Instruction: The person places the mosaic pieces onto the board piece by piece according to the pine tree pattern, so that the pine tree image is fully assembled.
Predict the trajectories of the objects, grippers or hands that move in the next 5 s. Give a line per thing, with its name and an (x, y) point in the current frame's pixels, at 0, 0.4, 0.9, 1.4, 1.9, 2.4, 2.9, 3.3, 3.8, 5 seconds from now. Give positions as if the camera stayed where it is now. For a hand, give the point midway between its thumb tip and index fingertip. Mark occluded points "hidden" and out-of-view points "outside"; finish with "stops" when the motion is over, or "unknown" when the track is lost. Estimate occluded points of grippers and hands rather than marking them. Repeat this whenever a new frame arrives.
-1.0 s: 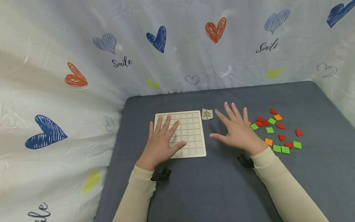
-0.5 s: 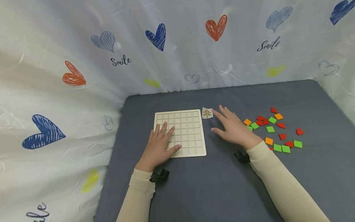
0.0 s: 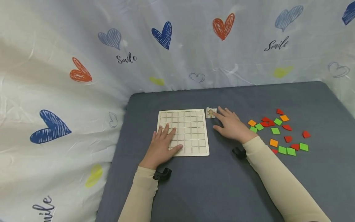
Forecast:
wooden grid board: (183, 133) (183, 133) (183, 133) (183, 133) (184, 132) (194, 133) (201, 132) (205, 130) stops
pine tree pattern card: (211, 113) (211, 112) (212, 112) (216, 112) (219, 111) (227, 111) (232, 110) stops
left hand: (177, 137) (179, 140) (179, 140) (179, 140) (180, 140) (191, 141) (197, 140) (202, 139) (204, 138) unknown
right hand: (212, 120) (210, 120) (210, 120) (213, 120) (217, 120) (224, 119) (229, 118) (231, 116) stops

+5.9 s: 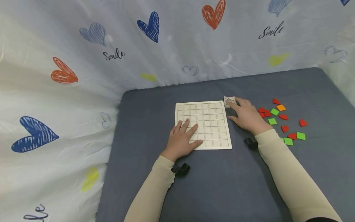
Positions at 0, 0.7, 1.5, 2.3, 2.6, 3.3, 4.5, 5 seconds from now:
left hand: (199, 133) (199, 132) (199, 132) (188, 125) stops
right hand: (227, 110) (227, 115) (227, 115) (228, 115) (229, 114) (230, 114) (265, 115) (273, 130)

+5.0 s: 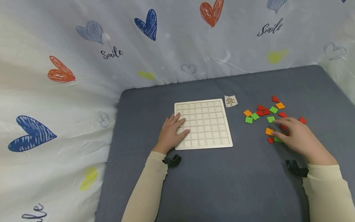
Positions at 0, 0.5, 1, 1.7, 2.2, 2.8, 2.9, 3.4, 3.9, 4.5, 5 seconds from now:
red triangle tile: (270, 141) (270, 141) (269, 139) (255, 138) (252, 135) (238, 126) (235, 125) (220, 113) (209, 106) (200, 103) (198, 103)
right hand: (271, 129) (268, 142) (269, 142) (252, 140) (251, 137) (236, 129) (233, 127) (218, 115) (207, 108) (198, 104) (194, 105)

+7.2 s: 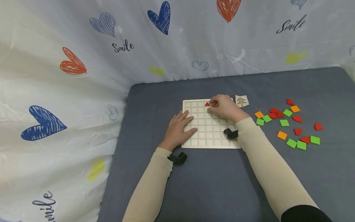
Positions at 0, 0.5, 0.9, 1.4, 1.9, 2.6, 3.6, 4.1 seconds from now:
green square tile: (260, 122) (260, 122) (260, 122) (260, 122) (260, 122) (259, 121) (251, 121) (248, 120)
right hand: (207, 107) (216, 113) (227, 113) (244, 115) (255, 119) (261, 124) (252, 124) (249, 122)

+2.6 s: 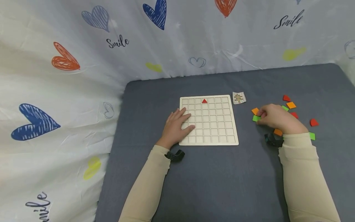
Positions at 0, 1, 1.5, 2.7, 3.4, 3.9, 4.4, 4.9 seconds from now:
green square tile: (256, 118) (248, 118) (246, 117) (213, 106) (206, 106) stops
right hand: (258, 121) (249, 121) (246, 119) (214, 107) (207, 107) (204, 106) (203, 107) (206, 107)

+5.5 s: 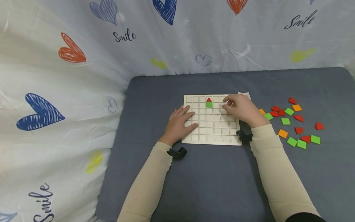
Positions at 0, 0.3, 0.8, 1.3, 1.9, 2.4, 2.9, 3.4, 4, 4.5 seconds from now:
red pointed tile: (281, 113) (281, 113) (281, 113) (281, 113) (281, 113) (281, 113) (281, 114) (278, 115) (275, 117) (275, 117)
right hand: (222, 105) (229, 105) (244, 104) (256, 105) (271, 106) (281, 110) (281, 113) (277, 116) (274, 120) (273, 119)

